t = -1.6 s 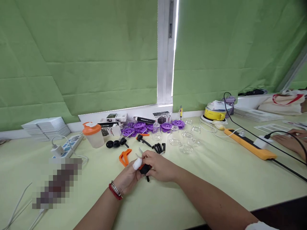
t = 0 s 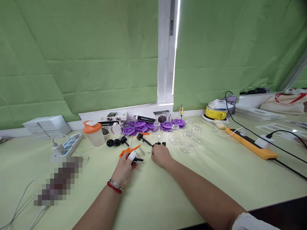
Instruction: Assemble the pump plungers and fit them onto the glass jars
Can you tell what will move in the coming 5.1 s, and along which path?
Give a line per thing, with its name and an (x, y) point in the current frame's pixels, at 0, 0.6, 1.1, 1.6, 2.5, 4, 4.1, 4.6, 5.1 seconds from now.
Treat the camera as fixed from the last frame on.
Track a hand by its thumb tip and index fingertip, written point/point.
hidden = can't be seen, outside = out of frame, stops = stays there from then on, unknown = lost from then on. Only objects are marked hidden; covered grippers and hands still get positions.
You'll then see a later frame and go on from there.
black pump head with orange lever and metal rod: (131, 157) (131, 157) (131, 156) (129, 156) (131, 157) (131, 157) (131, 157) (131, 158) (132, 151)
black plastic nozzle tube: (164, 144) (165, 144) (165, 144) (149, 155) (149, 156) (144, 162) (144, 162) (142, 163) (142, 167)
left hand: (136, 151)/(136, 154) (136, 151)/(136, 154) (136, 151)/(135, 154) (133, 150)/(134, 151) (133, 151)/(134, 151) (141, 162)/(136, 154) (140, 162)/(137, 153) (140, 163)/(137, 154) (142, 158)/(133, 146)
right hand: (155, 154)/(154, 156) (160, 147)/(158, 148) (166, 147)/(167, 147) (151, 157)/(150, 156) (150, 159)/(145, 157) (148, 163)/(141, 164) (148, 164)/(141, 165) (146, 166)/(136, 160) (140, 164)/(136, 160)

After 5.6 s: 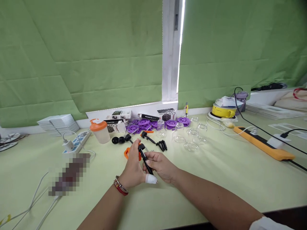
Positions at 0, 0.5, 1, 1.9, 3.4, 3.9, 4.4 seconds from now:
black pump head with orange lever and metal rod: (141, 148) (142, 150) (141, 155) (141, 169) (144, 176) stops
black plastic nozzle tube: (149, 168) (149, 167) (144, 163) (139, 161) (143, 169) stops
left hand: (154, 179)/(139, 139) (152, 174)/(144, 142) (151, 168)/(143, 146) (140, 152)/(145, 157) (145, 160)/(153, 166) (146, 162)/(148, 171) (145, 161)/(149, 172)
right hand: (145, 161)/(141, 158) (147, 160)/(142, 158) (145, 161)/(146, 161) (159, 153)/(158, 155) (145, 169)/(145, 167) (144, 172)/(146, 168) (144, 174)/(145, 168)

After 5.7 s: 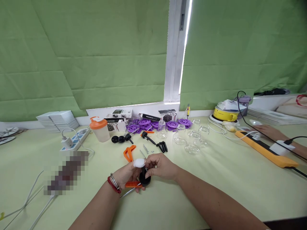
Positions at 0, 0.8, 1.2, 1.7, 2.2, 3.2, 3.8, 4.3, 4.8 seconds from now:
right hand: (145, 179)/(147, 170) (145, 178)/(148, 168) (145, 177)/(150, 169) (145, 178)/(149, 169) (146, 178)/(147, 169) (145, 177)/(147, 170) (146, 177)/(147, 171) (147, 174)/(146, 170) (147, 173)/(146, 172)

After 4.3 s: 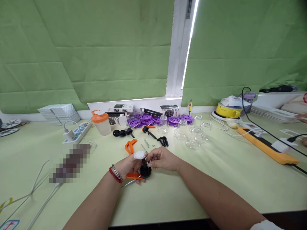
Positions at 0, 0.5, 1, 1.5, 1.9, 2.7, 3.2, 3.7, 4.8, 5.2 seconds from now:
black pump head with orange lever and metal rod: (145, 171) (146, 171) (146, 170) (135, 142) (132, 136) (136, 131) stops
black plastic nozzle tube: (144, 162) (144, 162) (142, 161) (128, 152) (144, 150) (140, 134) (143, 134) (146, 135) stops
black pump head with metal rod: (129, 131) (129, 131) (129, 131) (129, 131) (129, 131) (129, 131) (128, 131) (120, 133) (116, 141) (135, 145)
orange plastic lever: (132, 144) (132, 144) (132, 144) (132, 144) (132, 144) (132, 144) (132, 144) (132, 144) (145, 145) (165, 138)
left hand: (146, 155)/(154, 162) (147, 155)/(155, 161) (143, 151)/(154, 160) (132, 161)/(138, 136) (149, 159)/(130, 133) (122, 142)/(113, 140) (122, 144)/(114, 140) (118, 140)/(113, 137) (120, 139)/(118, 138) (141, 144)/(139, 141)
right hand: (148, 167)/(147, 163) (148, 165)/(147, 165) (146, 163)/(146, 160) (152, 140)/(152, 150) (136, 146)/(140, 150) (143, 135)/(143, 134) (133, 137)/(134, 136) (125, 140)/(128, 142) (143, 145)/(149, 147) (167, 137)/(167, 140)

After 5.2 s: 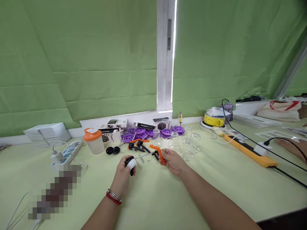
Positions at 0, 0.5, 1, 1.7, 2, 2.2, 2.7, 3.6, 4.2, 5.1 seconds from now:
black pump head with metal rod: (130, 162) (135, 163) (140, 166) (142, 173) (126, 163) (125, 163) (127, 163) (145, 171) (143, 169) (145, 177)
orange plastic lever: (159, 151) (160, 155) (153, 160) (147, 168) (131, 157) (130, 157) (130, 157) (150, 166) (144, 164) (143, 162)
thin metal plunger pin: (139, 165) (139, 165) (139, 165) (139, 165) (139, 165) (139, 165) (139, 169) (143, 158) hidden hidden
left hand: (135, 160)/(134, 157) (140, 163)/(138, 158) (147, 170)/(144, 160) (140, 163)/(144, 161) (123, 156)/(126, 153) (122, 156)/(125, 154) (124, 157)/(128, 154) (142, 163)/(146, 164) (140, 162)/(142, 160) (146, 173)/(148, 172)
right hand: (160, 151)/(161, 154) (159, 154)/(159, 156) (154, 163)/(155, 161) (150, 169)/(151, 170) (151, 170)/(149, 171) (143, 171)/(144, 168) (147, 171)/(146, 173) (144, 151)/(142, 154) (138, 174)/(135, 165) (142, 177)/(136, 176)

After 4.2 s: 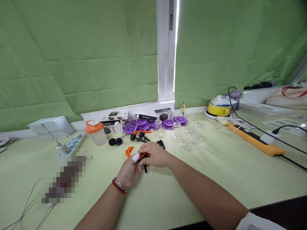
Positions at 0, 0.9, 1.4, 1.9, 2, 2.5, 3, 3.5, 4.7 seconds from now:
black pump head with metal rod: (144, 160) (145, 167) (139, 160) (135, 157) (135, 156) (137, 156) (137, 156) (137, 157) (141, 149)
orange plastic lever: (145, 155) (144, 153) (143, 152) (138, 148) (137, 148) (139, 147) (139, 148) (140, 149) (139, 144)
black plastic nozzle tube: (163, 144) (163, 144) (164, 143) (165, 142) (166, 142) (153, 158) (152, 159) (151, 160) (151, 167)
left hand: (141, 152)/(144, 150) (147, 163)/(150, 162) (145, 156)/(147, 152) (141, 151)/(140, 150) (140, 151)/(140, 150) (141, 151)/(141, 148) (146, 161)/(142, 148) (145, 161)/(142, 152) (154, 175)/(139, 139)
right hand: (140, 164)/(137, 156) (144, 167)/(138, 166) (153, 149)/(143, 146) (168, 147)/(166, 144) (170, 146)/(167, 144) (158, 161)/(152, 160) (158, 162)/(152, 161) (156, 163)/(151, 163) (147, 163)/(142, 154)

